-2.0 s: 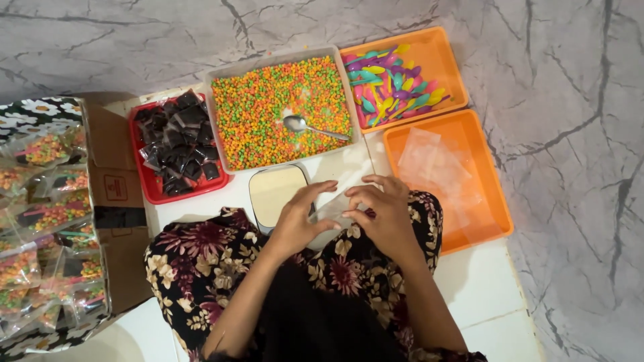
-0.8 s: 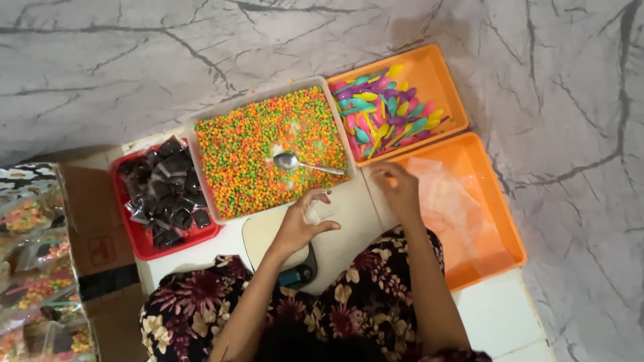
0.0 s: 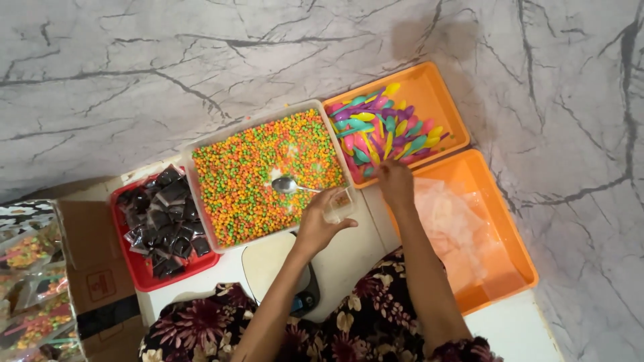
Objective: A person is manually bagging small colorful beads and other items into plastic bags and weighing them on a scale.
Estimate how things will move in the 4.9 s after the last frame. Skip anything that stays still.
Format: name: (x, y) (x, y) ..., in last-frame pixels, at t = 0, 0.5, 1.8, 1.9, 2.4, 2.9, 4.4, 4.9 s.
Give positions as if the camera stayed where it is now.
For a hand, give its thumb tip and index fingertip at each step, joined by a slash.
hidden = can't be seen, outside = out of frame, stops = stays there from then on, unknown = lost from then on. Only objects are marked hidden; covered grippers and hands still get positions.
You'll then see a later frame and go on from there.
clear plastic zip bag: (338, 204) (328, 220) (202, 254) (200, 255) (203, 263) (235, 219) (237, 214) (240, 210)
yellow plastic spoon: (387, 149) (349, 220) (203, 252) (201, 251) (203, 262) hidden hidden (239, 207)
metal spoon: (300, 187) (300, 187) (301, 186) (295, 184) (258, 200) (275, 170) (277, 174) (243, 202)
left hand: (360, 226)/(343, 189) (349, 243)/(337, 200) (227, 257)/(199, 232) (224, 256)/(197, 233) (231, 266)/(198, 241) (259, 230)/(225, 199) (260, 224)/(226, 195) (260, 220)/(234, 193)
right hand: (376, 171)/(378, 168) (380, 212)/(381, 213) (327, 192)/(329, 190) (318, 190)/(316, 187) (263, 191)/(261, 186) (296, 144)/(295, 125) (297, 149)/(298, 130) (269, 207)/(263, 201)

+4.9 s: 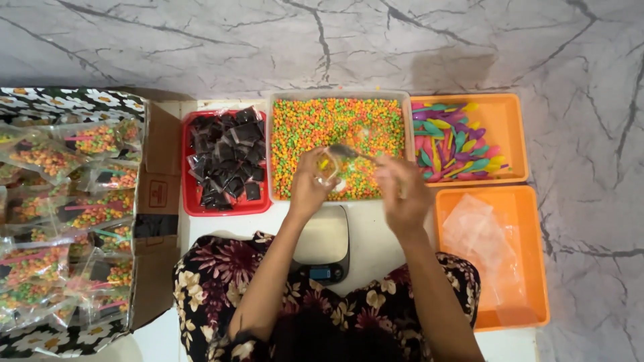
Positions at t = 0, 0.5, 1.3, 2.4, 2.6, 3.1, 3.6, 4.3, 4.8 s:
clear plastic zip bag: (325, 167) (272, 167) (322, 160) (304, 166) (318, 159) (309, 164) (319, 198) (336, 238) (322, 234)
yellow plastic spoon: (325, 164) hidden hidden (302, 166) (317, 158) hidden hidden (341, 238) (327, 234)
metal spoon: (362, 157) (368, 139) (367, 139) (367, 154) (368, 139) (387, 157) (354, 169) stops
left hand: (339, 182)/(325, 149) (298, 177)/(271, 141) (338, 178)/(320, 139) (320, 182)/(302, 148) (334, 173)/(317, 139) (321, 164)/(305, 142) (308, 191)/(315, 176) (280, 245)/(274, 243) (272, 254)/(271, 252)
right hand: (383, 168)/(381, 161) (387, 147)/(385, 140) (394, 125)/(392, 108) (402, 149)/(400, 141) (408, 127)/(410, 114) (415, 162)/(419, 153) (341, 204)/(360, 163) (364, 236)/(376, 218) (351, 233)/(357, 218)

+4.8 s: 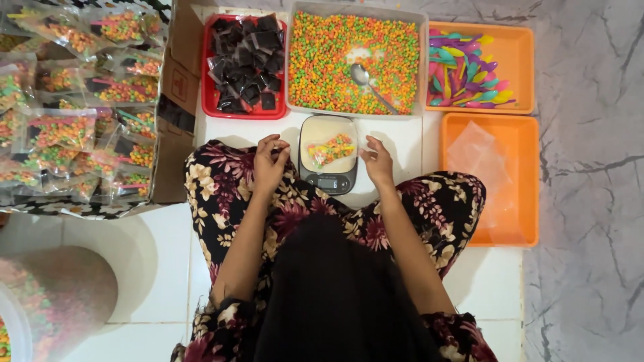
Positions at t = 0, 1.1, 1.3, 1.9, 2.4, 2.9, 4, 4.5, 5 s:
clear plastic zip bag: (332, 150) (336, 150) (337, 151) (289, 67) (277, 44) (276, 49) (318, 111) (339, 131) (331, 142)
small dark sachet: hidden hidden hidden hidden hidden (242, 35) (315, 97) (340, 128) (339, 128)
left hand: (287, 149)/(286, 147) (284, 145)/(288, 141) (288, 147)/(289, 140) (247, 92)/(244, 85) (259, 44)/(244, 39) (248, 30)/(243, 30) (307, 95)/(305, 91) (336, 127)/(335, 124) (329, 145)/(330, 123)
right hand: (361, 149)/(368, 137) (360, 150)/(368, 140) (358, 151)/(365, 143) (312, 69)/(314, 60) (297, 43)/(300, 34) (291, 47)/(291, 35) (331, 115)/(337, 109) (342, 132)/(344, 135) (339, 143)/(341, 150)

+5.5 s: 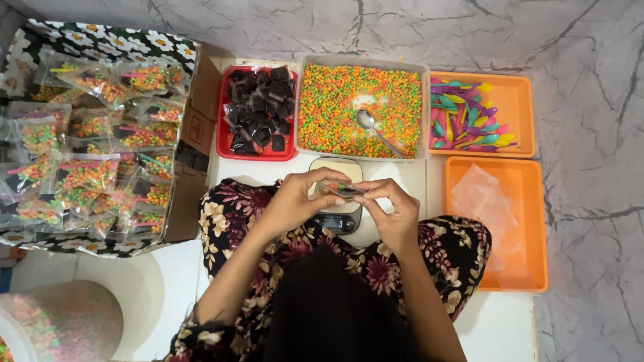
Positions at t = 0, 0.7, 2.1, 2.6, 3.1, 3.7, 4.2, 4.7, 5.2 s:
clear plastic zip bag: (342, 191) (337, 202) (333, 212) (334, 195) (335, 199) (335, 207) (308, 182) (186, 189) (51, 149)
yellow plastic spoon: hidden hidden hidden hidden hidden hidden (307, 188) (174, 167) (32, 144)
small dark sachet: (345, 190) (336, 200) (336, 200) hidden hidden hidden (290, 185) (161, 164) (21, 141)
left hand: (346, 205)/(350, 181) (340, 199)/(339, 187) (336, 190)/(335, 181) (330, 191)/(328, 180) (333, 195)/(329, 184) (330, 196)/(327, 186) (288, 180)/(290, 175) (152, 190)/(151, 184) (1, 162)/(12, 157)
right hand: (354, 195)/(364, 199) (346, 196)/(360, 184) (340, 188)/(358, 182) (338, 187)/(356, 176) (332, 189)/(350, 180) (335, 191)/(352, 180) (369, 165)/(377, 153) (367, 178)/(374, 176) (372, 182)/(379, 180)

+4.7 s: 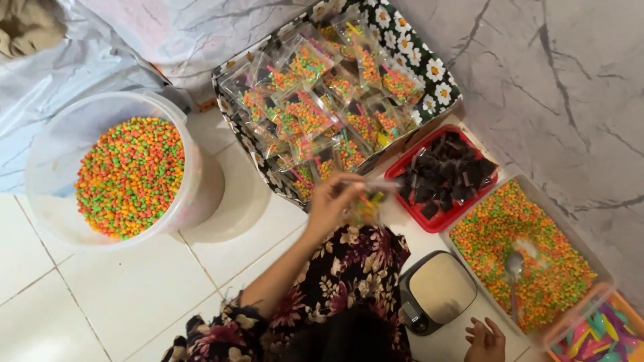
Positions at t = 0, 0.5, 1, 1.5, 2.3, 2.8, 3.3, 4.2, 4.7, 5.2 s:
clear plastic zip bag: (370, 201) (323, 92) (358, 81) stops
yellow plastic spoon: (391, 187) (320, 80) (354, 72) hidden hidden hidden hidden hidden hidden hidden
small dark sachet: (385, 176) (318, 73) (346, 71) hidden hidden hidden hidden hidden hidden hidden
left hand: (360, 187)/(363, 182) (296, 76)/(298, 74) (331, 67)/(316, 39) (401, 198)/(406, 181) (401, 273)/(414, 259) (413, 277)/(416, 257) (425, 295)/(430, 281) outside outside outside
right hand: (482, 319)/(486, 321) (476, 320)/(479, 322) (472, 324)/(475, 327) (475, 327)/(478, 324) outside outside outside outside outside outside

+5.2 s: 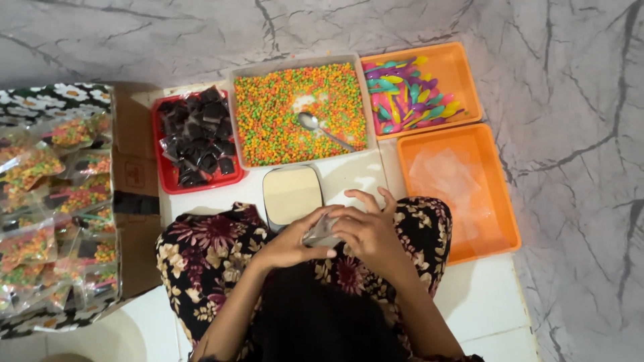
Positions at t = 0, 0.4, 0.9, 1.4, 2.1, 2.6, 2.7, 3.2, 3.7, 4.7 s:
clear plastic zip bag: (322, 231) (327, 223) (327, 184) (347, 149) (354, 147) (330, 184) (318, 194) (299, 210) (292, 212) (231, 172)
yellow plastic spoon: hidden hidden hidden hidden (407, 115) (393, 155) (378, 178) (318, 200) (303, 210) (240, 177)
left hand: (339, 254)/(344, 209) (342, 245)/(347, 213) (344, 203)/(333, 174) (363, 164)/(350, 137) (373, 166)/(357, 135) (345, 195)/(340, 171) (331, 201)/(323, 179) (314, 221)/(307, 192) (316, 226)/(306, 190) (255, 180)/(230, 157)
right hand: (331, 231)/(335, 234) (336, 228)/(345, 231) (396, 150)/(397, 141) (446, 117)/(451, 106) (419, 103)/(416, 101) (401, 143)/(406, 131) (377, 158)/(381, 149) (328, 199)/(321, 197) (311, 192)/(306, 190) (341, 147)/(344, 147)

